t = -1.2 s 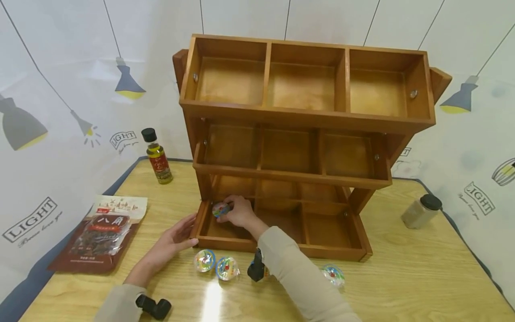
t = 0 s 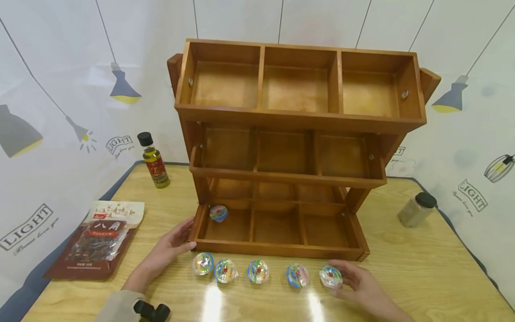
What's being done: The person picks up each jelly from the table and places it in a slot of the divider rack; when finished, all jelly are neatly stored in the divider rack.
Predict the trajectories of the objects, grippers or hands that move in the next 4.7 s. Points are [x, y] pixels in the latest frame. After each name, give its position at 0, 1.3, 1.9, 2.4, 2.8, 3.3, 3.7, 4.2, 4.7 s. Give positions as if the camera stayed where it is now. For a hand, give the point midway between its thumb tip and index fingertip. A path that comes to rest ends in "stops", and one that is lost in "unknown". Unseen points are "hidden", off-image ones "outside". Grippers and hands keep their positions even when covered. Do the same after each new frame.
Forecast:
pale jelly cup with blue lid: [331, 276] [305, 229] [237, 225] [230, 228] stops
right hand: [327, 269] [302, 227] [237, 223] [230, 226] [232, 224] [269, 234] [295, 267] stops

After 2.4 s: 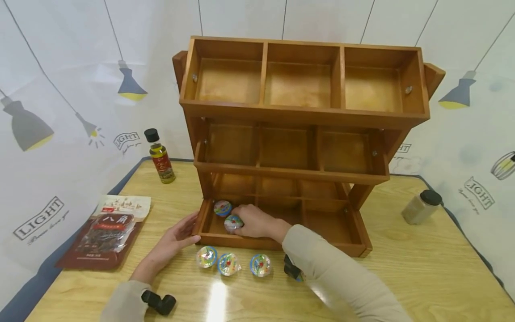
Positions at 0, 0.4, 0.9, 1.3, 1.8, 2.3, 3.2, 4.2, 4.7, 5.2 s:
pink jelly cup with blue lid: [299, 270] [299, 270] [299, 270] [299, 270] [300, 270] [298, 269] [270, 214] stops
right hand: [233, 221] [235, 219] [271, 229] [297, 261] [298, 265] [295, 263] [271, 211] [264, 251] [260, 262] [260, 262]

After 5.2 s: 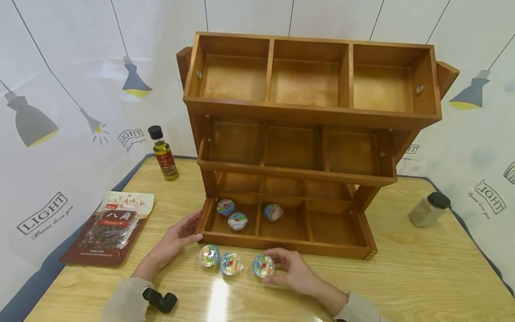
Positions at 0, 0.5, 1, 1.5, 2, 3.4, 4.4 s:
yellow jelly cup with blue lid: [263, 266] [281, 228] [284, 228] [287, 226] stops
orange jelly cup with blue lid: [231, 264] [231, 264] [231, 264] [231, 264] [231, 264] [291, 221] [318, 215]
right hand: [263, 263] [279, 229] [283, 225] [283, 221] [250, 245] [289, 219] [316, 210]

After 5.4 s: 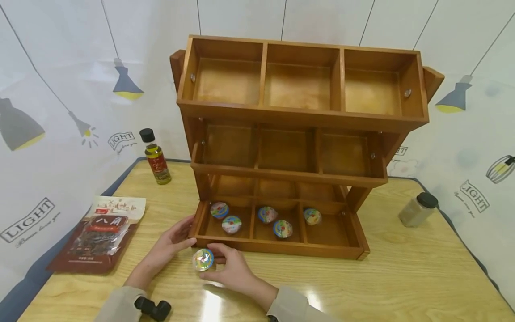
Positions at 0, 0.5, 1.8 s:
yellow jelly cup with blue lid: [204, 260] [205, 262] [328, 231]
right hand: [206, 255] [206, 258] [325, 228]

